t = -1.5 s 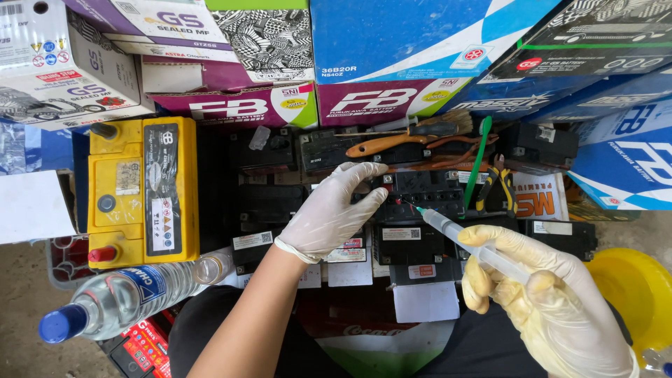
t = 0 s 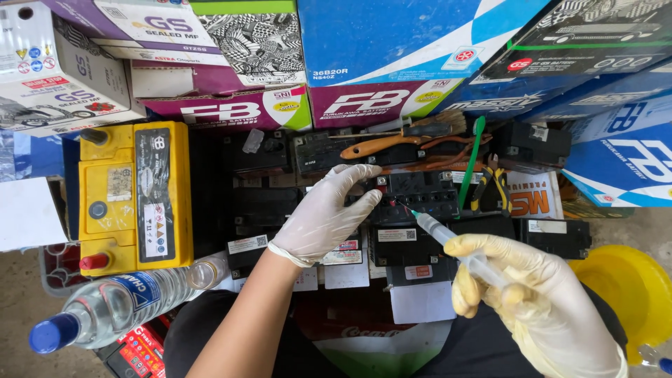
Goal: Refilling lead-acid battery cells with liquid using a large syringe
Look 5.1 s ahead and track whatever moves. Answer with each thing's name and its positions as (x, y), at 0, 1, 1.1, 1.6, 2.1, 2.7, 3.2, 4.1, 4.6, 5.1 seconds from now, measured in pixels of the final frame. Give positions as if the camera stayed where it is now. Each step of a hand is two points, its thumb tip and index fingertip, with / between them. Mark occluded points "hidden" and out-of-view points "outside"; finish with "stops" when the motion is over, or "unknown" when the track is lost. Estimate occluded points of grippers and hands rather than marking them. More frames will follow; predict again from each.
large clear syringe with green needle hub: (464, 253) (520, 240) (521, 239) (546, 236) (545, 240) (550, 237) (506, 254) (476, 253) (466, 257) (451, 251)
left hand: (375, 197)/(378, 175) (387, 201)/(385, 171) (411, 237)/(391, 168) (391, 233)/(395, 176) (389, 233)/(397, 179) (389, 235)/(395, 181) (389, 235)/(397, 179) (395, 237)/(395, 179) (399, 238)/(394, 179) (400, 238)/(394, 178)
right hand: (510, 285)/(449, 252) (599, 275)/(520, 241) (604, 273)/(522, 238) (630, 267)/(555, 237) (634, 266)/(551, 242) (640, 278)/(559, 238) (586, 291)/(508, 264) (552, 276)/(473, 257) (531, 298)/(455, 259) (501, 280)/(443, 252)

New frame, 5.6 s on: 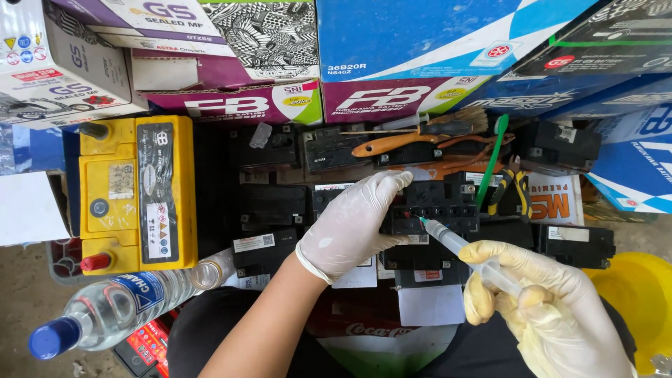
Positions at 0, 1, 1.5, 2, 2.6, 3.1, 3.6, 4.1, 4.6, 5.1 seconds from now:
large clear syringe with green needle hub: (471, 256) (471, 255) (466, 262) (464, 265) (465, 268) stops
right hand: (527, 288)/(466, 255) (519, 285)/(467, 258) (503, 294)/(455, 266) (499, 312)/(450, 270) (508, 313)/(455, 275) (514, 318)/(495, 273) (502, 316)/(461, 281) (496, 314)/(460, 284) (480, 321)/(462, 294) (489, 315)/(470, 287)

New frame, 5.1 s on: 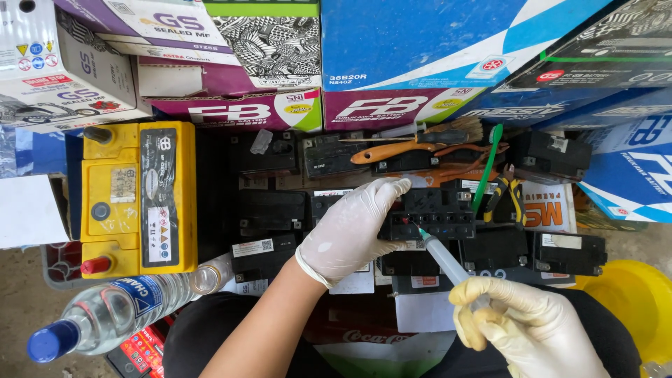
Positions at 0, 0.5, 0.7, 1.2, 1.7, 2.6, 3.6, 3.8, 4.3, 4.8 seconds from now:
large clear syringe with green needle hub: (459, 276) (507, 267) (570, 269) (612, 190) (567, 166) (564, 172) (543, 181) (539, 183) (550, 176) (568, 171)
left hand: (409, 247)/(408, 185) (402, 248)/(407, 184) (407, 249)/(409, 182) (403, 247)/(415, 184) (420, 245)/(423, 179) (413, 245)/(425, 174) (416, 247)/(430, 171) (417, 245)/(428, 170) (411, 246)/(427, 172) (407, 243)/(419, 171)
right hand: (484, 319)/(465, 291) (516, 326)/(511, 291) (667, 298)/(612, 228) outside (618, 147)/(606, 119) (613, 162)/(598, 124) (593, 174)/(577, 145) (585, 177)/(567, 142) (614, 161)/(595, 125) (625, 159)/(617, 126)

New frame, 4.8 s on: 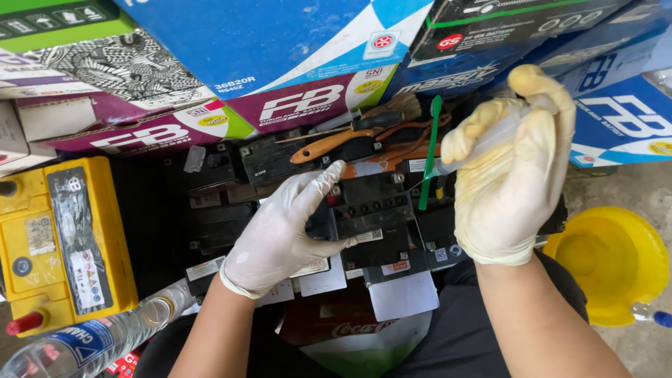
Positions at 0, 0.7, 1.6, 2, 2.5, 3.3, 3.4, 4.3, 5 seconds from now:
large clear syringe with green needle hub: (486, 141) (475, 155) (484, 153) (488, 151) (466, 148) (442, 137) (438, 137) (431, 122) (429, 124)
left hand: (350, 241)/(341, 164) (356, 243)/(355, 162) (355, 244)/(351, 164) (352, 248)/(351, 166) (351, 244)/(342, 168) (347, 248)/(340, 168) (345, 248)/(340, 166) (347, 252)/(340, 175) (348, 252)/(339, 174)
right hand: (540, 118)/(528, 80) (520, 146)/(503, 104) (537, 144)/(518, 98) (540, 142)/(521, 93) (501, 125)/(497, 92) (460, 120)/(445, 108) (455, 117)/(433, 109) (464, 99)/(427, 100) (462, 101)/(423, 108)

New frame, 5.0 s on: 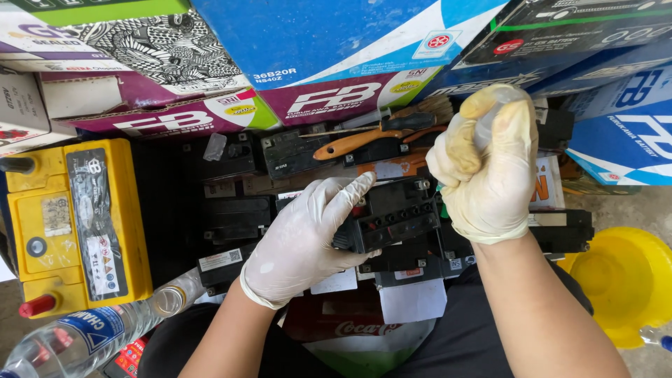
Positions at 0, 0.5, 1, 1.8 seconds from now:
right hand: (525, 110)/(478, 114) (518, 112)/(468, 94) (510, 108)/(464, 113) (547, 96)/(489, 119)

